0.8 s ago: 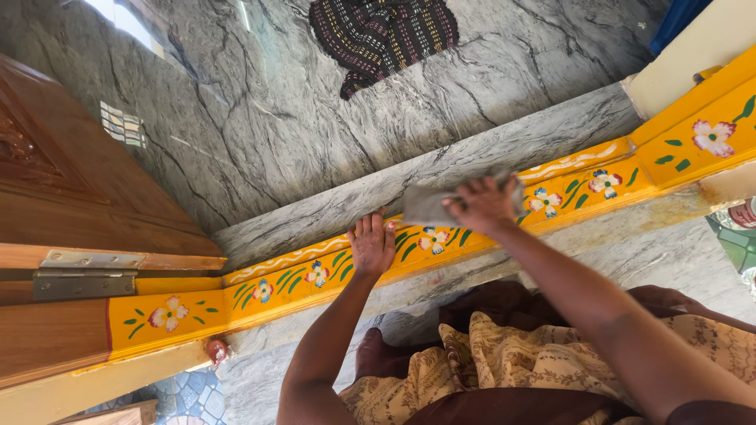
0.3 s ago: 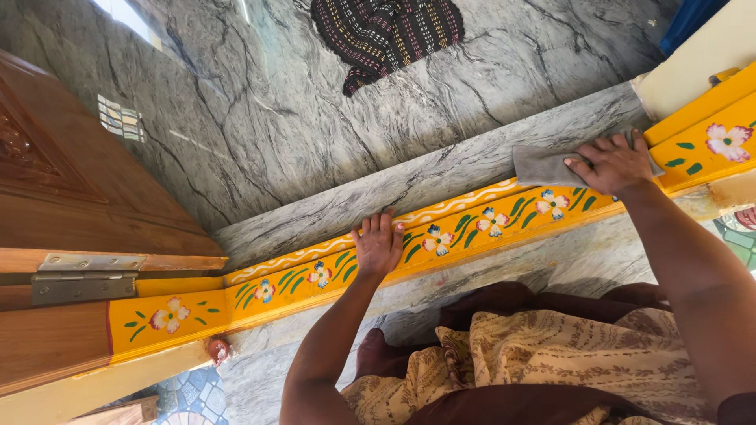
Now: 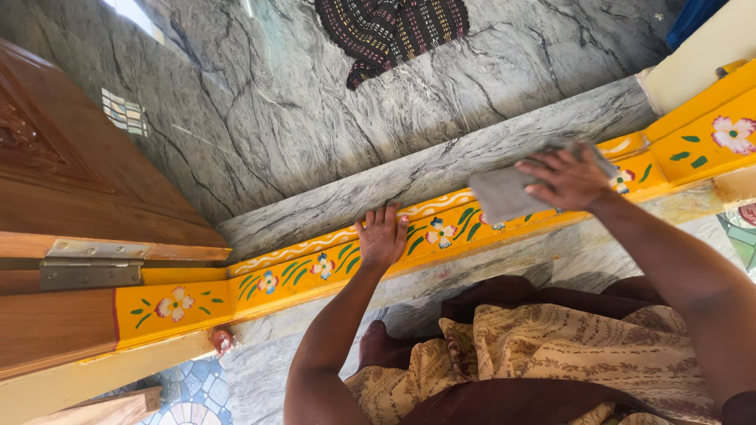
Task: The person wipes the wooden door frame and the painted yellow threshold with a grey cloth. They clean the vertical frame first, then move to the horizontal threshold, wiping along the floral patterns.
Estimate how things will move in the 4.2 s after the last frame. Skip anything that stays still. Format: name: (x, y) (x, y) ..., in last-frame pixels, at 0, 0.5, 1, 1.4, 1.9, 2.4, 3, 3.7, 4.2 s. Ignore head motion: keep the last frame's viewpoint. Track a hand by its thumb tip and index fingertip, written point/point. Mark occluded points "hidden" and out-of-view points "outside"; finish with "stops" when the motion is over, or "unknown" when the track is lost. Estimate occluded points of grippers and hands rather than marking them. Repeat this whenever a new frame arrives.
grey cloth: (534, 185) (457, 230) (586, 186) (497, 223) (490, 231) (595, 199) (433, 232) (389, 238) (300, 259)
left hand: (404, 220)/(396, 204) (400, 217)/(395, 205) (398, 214)/(395, 207) (398, 212)/(395, 208) (399, 213)/(395, 208) (406, 215)/(396, 201) (460, 246)/(451, 211) (410, 238)/(394, 211) (318, 248)/(302, 230)
right hand: (528, 192)/(519, 163) (443, 238)/(447, 204) (587, 206)/(593, 160) (489, 248)/(483, 198) (484, 253)/(474, 215) (581, 226)/(579, 174) (435, 247)/(426, 216) (460, 205)/(461, 178) (458, 199)/(463, 176)

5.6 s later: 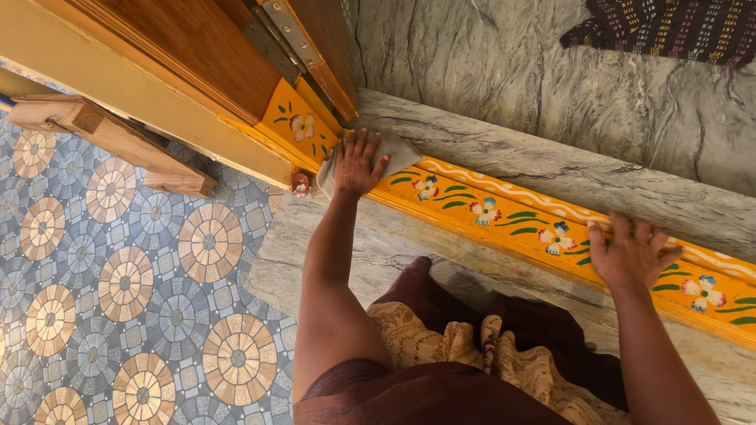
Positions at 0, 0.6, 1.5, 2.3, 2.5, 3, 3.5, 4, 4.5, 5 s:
grey cloth: (366, 162) (510, 232) (374, 185) (406, 191) (358, 180) (442, 200) (431, 190) (374, 163) (504, 221) (390, 171)
left hand: (387, 158)/(377, 133) (518, 260)/(551, 242) (397, 210)/(400, 171) (425, 224)/(435, 182) (382, 201)/(380, 160) (465, 237)/(476, 197) (447, 233)/(459, 187) (390, 214)/(394, 149) (511, 258)/(539, 229) (398, 218)/(410, 164)

